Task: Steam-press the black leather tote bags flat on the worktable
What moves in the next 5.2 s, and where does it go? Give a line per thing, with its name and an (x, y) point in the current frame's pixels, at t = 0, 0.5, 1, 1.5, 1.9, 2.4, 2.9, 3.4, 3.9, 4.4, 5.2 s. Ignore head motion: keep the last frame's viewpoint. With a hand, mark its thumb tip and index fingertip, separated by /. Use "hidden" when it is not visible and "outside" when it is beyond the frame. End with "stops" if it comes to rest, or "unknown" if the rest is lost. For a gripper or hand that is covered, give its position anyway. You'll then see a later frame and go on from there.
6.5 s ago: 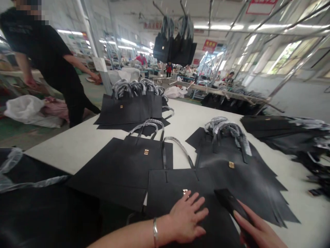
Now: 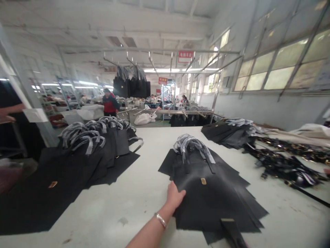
black leather tote panel with gold clasp: (211, 193) (208, 202) (198, 221) (201, 220) (200, 221) (199, 236) (199, 233) (198, 225) stops
left hand: (180, 191)/(176, 184) (185, 193)/(179, 183) (180, 208)/(176, 195) outside outside outside outside/(249, 240) outside/(248, 239) outside/(245, 234) outside/(250, 238) outside/(255, 243)

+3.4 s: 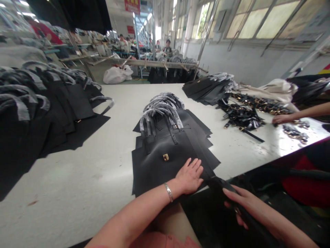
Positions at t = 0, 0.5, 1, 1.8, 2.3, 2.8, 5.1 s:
black electric trimmer with hose: (231, 196) (232, 195) (239, 189) (233, 178) (233, 189) hidden (204, 177)
left hand: (204, 180)/(203, 168) (204, 181)/(202, 165) (204, 183)/(204, 167) (204, 183)/(206, 170) (204, 182)/(207, 170) (204, 183)/(206, 170) (215, 200)/(206, 164)
right hand: (220, 184)/(219, 186) (224, 186)/(223, 185) (230, 181)/(229, 181) (222, 167)/(222, 171) (222, 177)/(221, 181) unknown

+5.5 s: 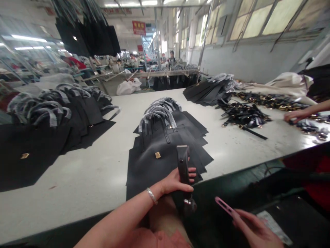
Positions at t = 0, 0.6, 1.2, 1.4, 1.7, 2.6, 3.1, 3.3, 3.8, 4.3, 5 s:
small pink thread snips: (225, 207) (215, 181) (204, 186) (203, 185) (200, 184) (198, 182) (201, 178) (219, 179) (202, 185) (199, 182) (199, 186)
left hand: (192, 192)/(190, 159) (188, 194)/(190, 168) (189, 194)/(191, 167) (188, 195)/(190, 165) (188, 195)/(191, 166) (188, 194)/(190, 172) (189, 195)/(191, 170) (188, 194)/(191, 168) (188, 194)/(191, 171) (189, 196)/(193, 173) (190, 198)/(194, 176)
right hand: (226, 210)/(227, 206) (209, 175)/(206, 175) (201, 186)/(203, 184) (199, 184)/(202, 183) (197, 182)/(200, 182) (195, 180)/(201, 182) (196, 178)/(204, 180) (215, 176)/(222, 177) (199, 188)/(202, 187) (198, 183)/(201, 183) (196, 183)/(198, 185)

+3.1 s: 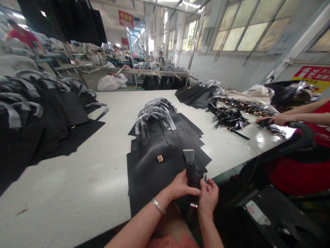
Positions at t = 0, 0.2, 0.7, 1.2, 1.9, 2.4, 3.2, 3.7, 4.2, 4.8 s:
small pink thread snips: (205, 178) (222, 178) (207, 185) (204, 182) (206, 186) (207, 188) (207, 187) (203, 182) stops
left hand: (202, 197)/(199, 172) (202, 196)/(200, 170) (201, 196)/(199, 173) (202, 198)/(201, 175) (202, 200)/(201, 177) (202, 199)/(201, 177) (201, 199)/(200, 175) (201, 199)/(200, 177) stops
right hand: (202, 179)/(208, 179) (219, 175)/(223, 175) (206, 189)/(207, 186) (204, 184)/(205, 183) (204, 184)/(204, 185) (204, 185)/(205, 186) (206, 187)/(206, 187) (204, 182)/(204, 182) (204, 179)/(207, 180) (203, 180)/(206, 181)

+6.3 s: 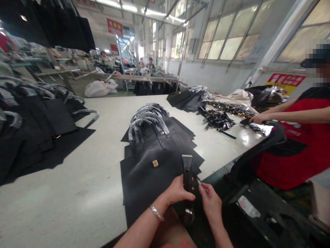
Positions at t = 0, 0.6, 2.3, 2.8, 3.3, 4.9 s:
left hand: (196, 200)/(195, 180) (195, 200)/(194, 178) (196, 200)/(194, 175) (196, 199)/(194, 175) (196, 200)/(194, 175) (200, 198)/(197, 173)
right hand: (200, 186)/(200, 185) (202, 187)/(201, 186) (203, 182)/(201, 184) (203, 182)/(202, 183) (200, 181)/(201, 182) (279, 229)/(279, 222)

